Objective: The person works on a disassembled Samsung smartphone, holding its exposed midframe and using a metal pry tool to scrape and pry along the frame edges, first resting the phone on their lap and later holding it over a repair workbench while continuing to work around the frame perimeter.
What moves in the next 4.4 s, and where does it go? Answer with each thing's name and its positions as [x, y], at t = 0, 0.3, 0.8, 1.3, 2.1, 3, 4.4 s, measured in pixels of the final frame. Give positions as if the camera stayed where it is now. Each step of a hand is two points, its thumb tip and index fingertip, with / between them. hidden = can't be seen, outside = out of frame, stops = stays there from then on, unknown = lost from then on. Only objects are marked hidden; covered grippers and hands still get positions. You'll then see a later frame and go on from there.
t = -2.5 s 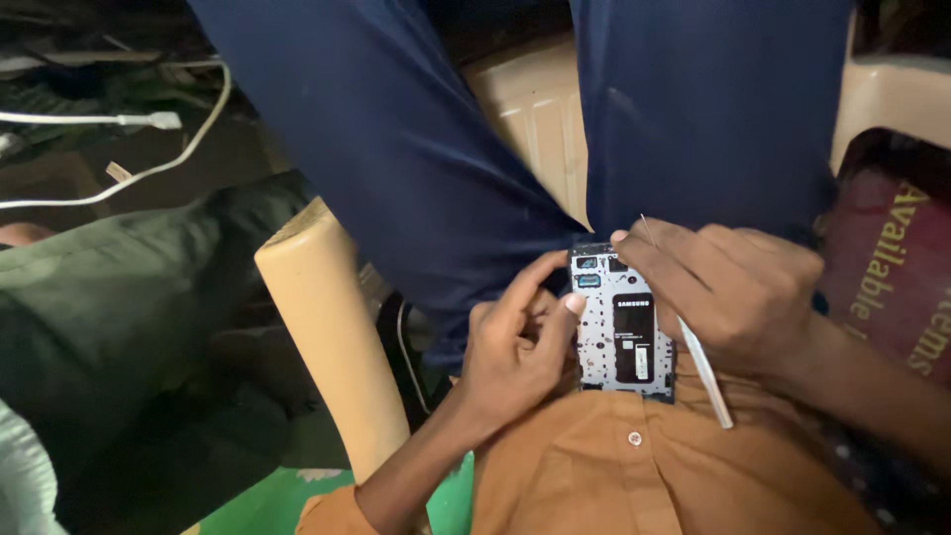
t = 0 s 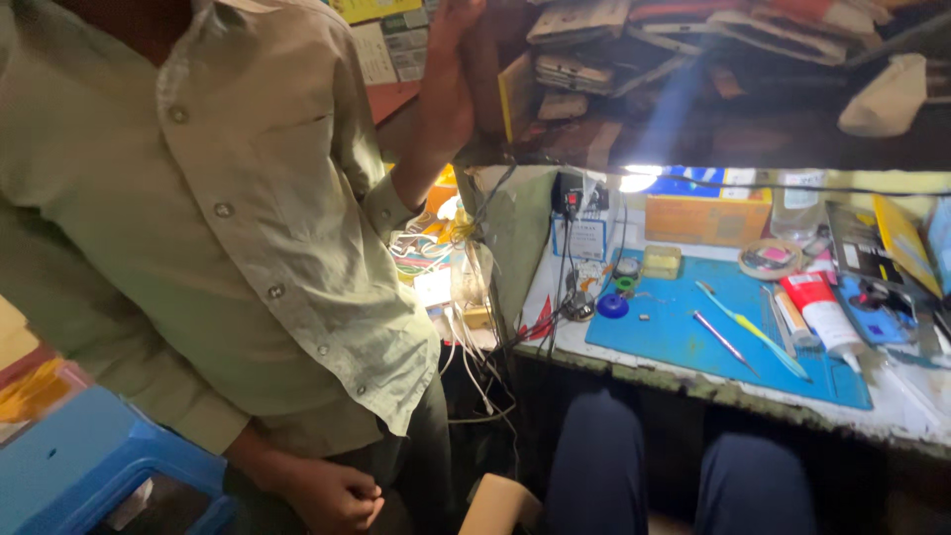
left hand: [576, 525]/[564, 527] outside outside outside outside outside outside

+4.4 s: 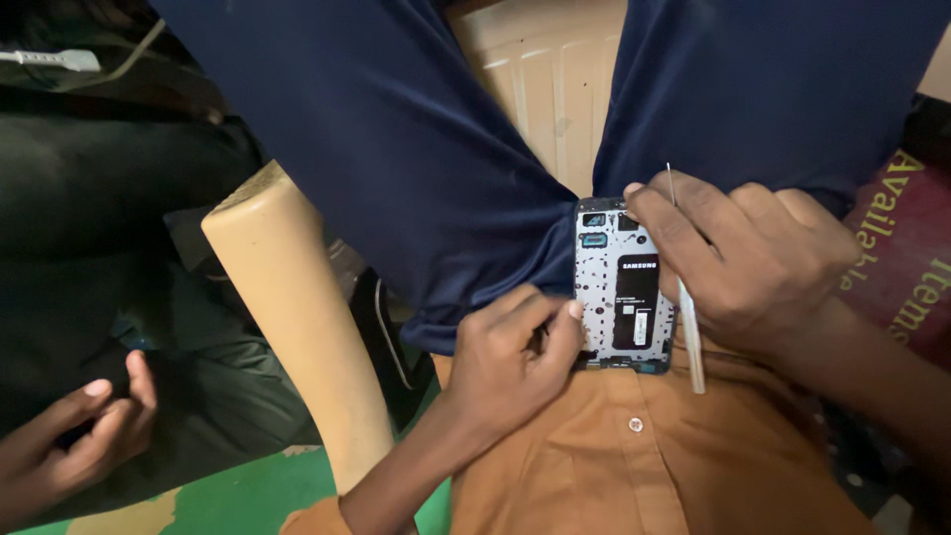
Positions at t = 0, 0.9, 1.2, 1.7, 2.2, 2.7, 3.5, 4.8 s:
left hand: [574, 311]/[570, 315] [576, 329]/[571, 332] [586, 292]/[567, 325] [576, 290]/[565, 298] [577, 227]/[564, 273] [582, 217]/[576, 225] [587, 182]/[590, 167] [575, 333]/[571, 331]
right hand: [630, 227]/[644, 184] [647, 228]/[641, 180] [648, 225]/[640, 175] [644, 218]/[645, 183] [652, 224]/[645, 173] [654, 225]/[650, 167] [667, 225]/[658, 165] [667, 205]/[658, 169]

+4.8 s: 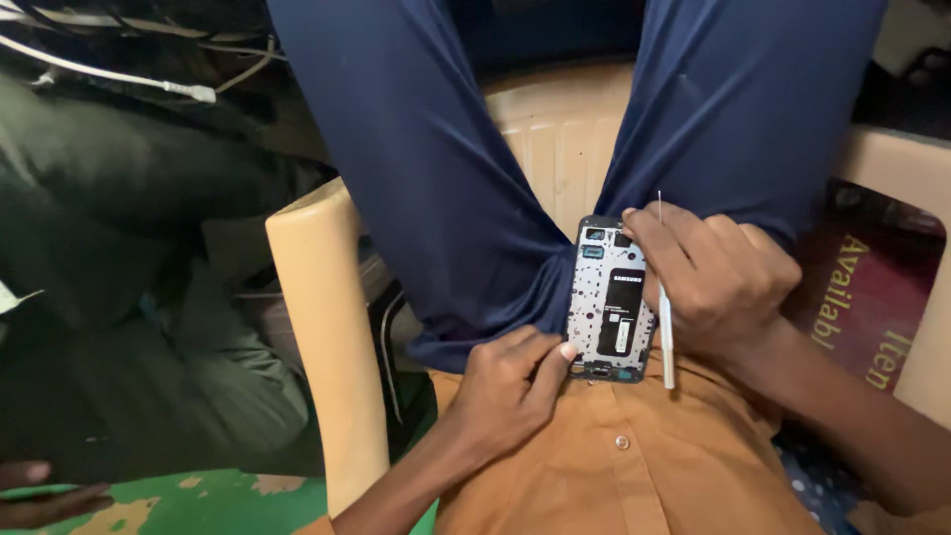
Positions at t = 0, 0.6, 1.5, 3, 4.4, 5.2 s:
disassembled Samsung smartphone frame: [611, 299] [612, 297] [610, 297] [609, 298] [613, 287] outside
silver metal pry tool: [664, 297] [661, 295] [658, 293] [659, 292] [682, 287] outside
left hand: [568, 351]/[563, 352] [566, 299]/[553, 339] [571, 308]/[557, 336] [555, 328]/[557, 326] [588, 183]/[588, 250] outside
right hand: [644, 235]/[637, 207] [643, 238]/[637, 206] [646, 238]/[636, 205] [642, 236]/[638, 207] [667, 209]/[658, 191] outside

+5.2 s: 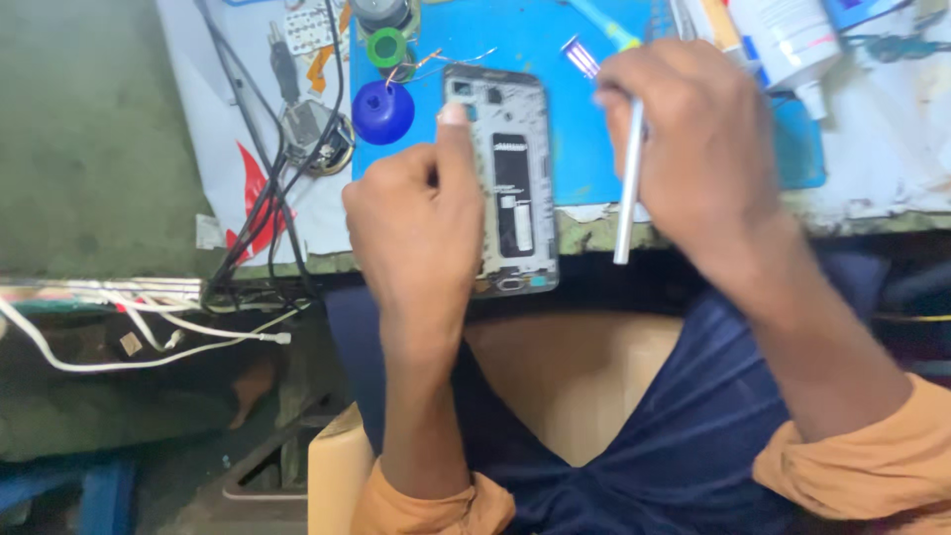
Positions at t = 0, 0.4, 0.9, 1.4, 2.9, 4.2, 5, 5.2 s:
disassembled Samsung smartphone frame: [502, 178] [559, 135] [557, 137] [557, 132] [544, 118] stops
silver metal pry tool: [633, 149] [686, 111] [758, 171] [720, 118] [638, 60] [643, 71] [646, 98] [658, 85]
left hand: [450, 115]/[451, 192] [519, 92]/[506, 62] [509, 101]/[488, 118] [459, 121]/[447, 142] [551, 221]/[484, 151] [547, 223]/[475, 141] [528, 221]/[478, 156] [528, 221]/[477, 156]
right hand: [612, 100]/[612, 90] [684, 68]/[691, 70] [670, 54]/[652, 60] [604, 107]/[635, 72] [564, 84]/[566, 76] [551, 92]/[552, 79] [553, 110]/[552, 96] [559, 99]/[559, 80]

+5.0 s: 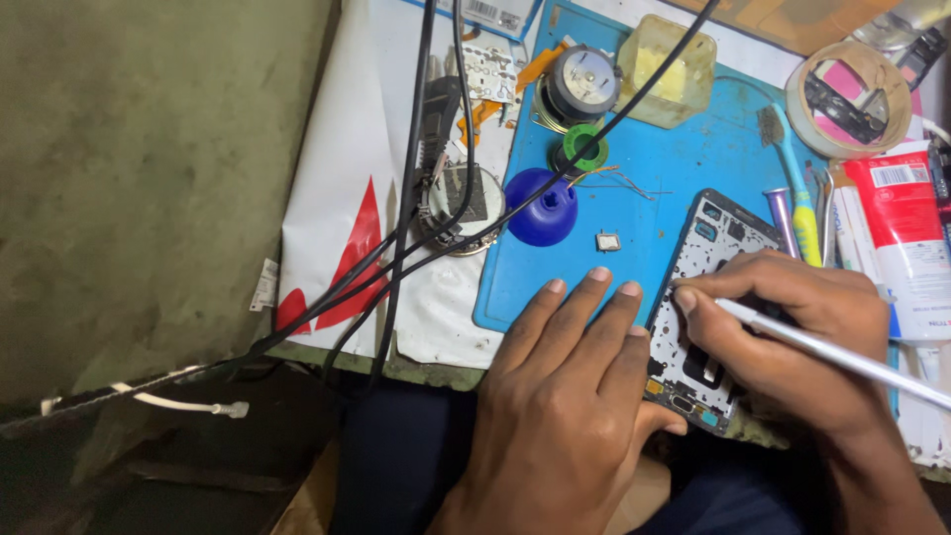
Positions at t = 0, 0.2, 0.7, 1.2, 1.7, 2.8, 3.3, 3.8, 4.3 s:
silver metal pry tool: [817, 346] [822, 334] [828, 364] [818, 428] [819, 441] [874, 397] [927, 472] [932, 457] outside
left hand: [677, 431]/[637, 337] [679, 432]/[638, 338] [680, 432]/[636, 344] [665, 418]/[629, 344] [652, 405]/[632, 337] [657, 428]/[663, 339] [687, 461]/[701, 390] [764, 440]/[684, 318] [749, 423]/[699, 350]
right hand: [691, 298]/[692, 283] [694, 287]/[696, 267] [685, 304]/[689, 289] [666, 357]/[672, 340] [663, 387]/[668, 368] [753, 364]/[748, 330] [777, 409]/[770, 368] [770, 377]/[776, 357] [811, 276]/[813, 252]

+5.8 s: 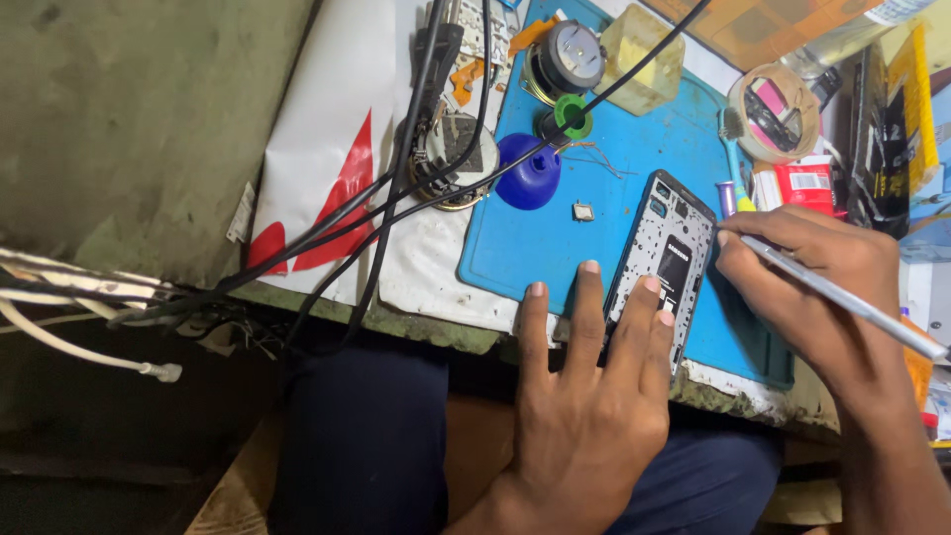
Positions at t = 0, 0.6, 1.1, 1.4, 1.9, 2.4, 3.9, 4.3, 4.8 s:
silver metal pry tool: [829, 290] [838, 310] [836, 287] [840, 297] [845, 310] [837, 291] [844, 320] [837, 322] [845, 383]
right hand: [727, 246]/[729, 226] [735, 276]/[733, 251] [732, 244]/[732, 226] [733, 262]/[730, 241] [733, 278]/[731, 255] [734, 248]/[736, 236] [728, 279]/[730, 258] [725, 281]/[726, 259] [722, 333]/[722, 309]

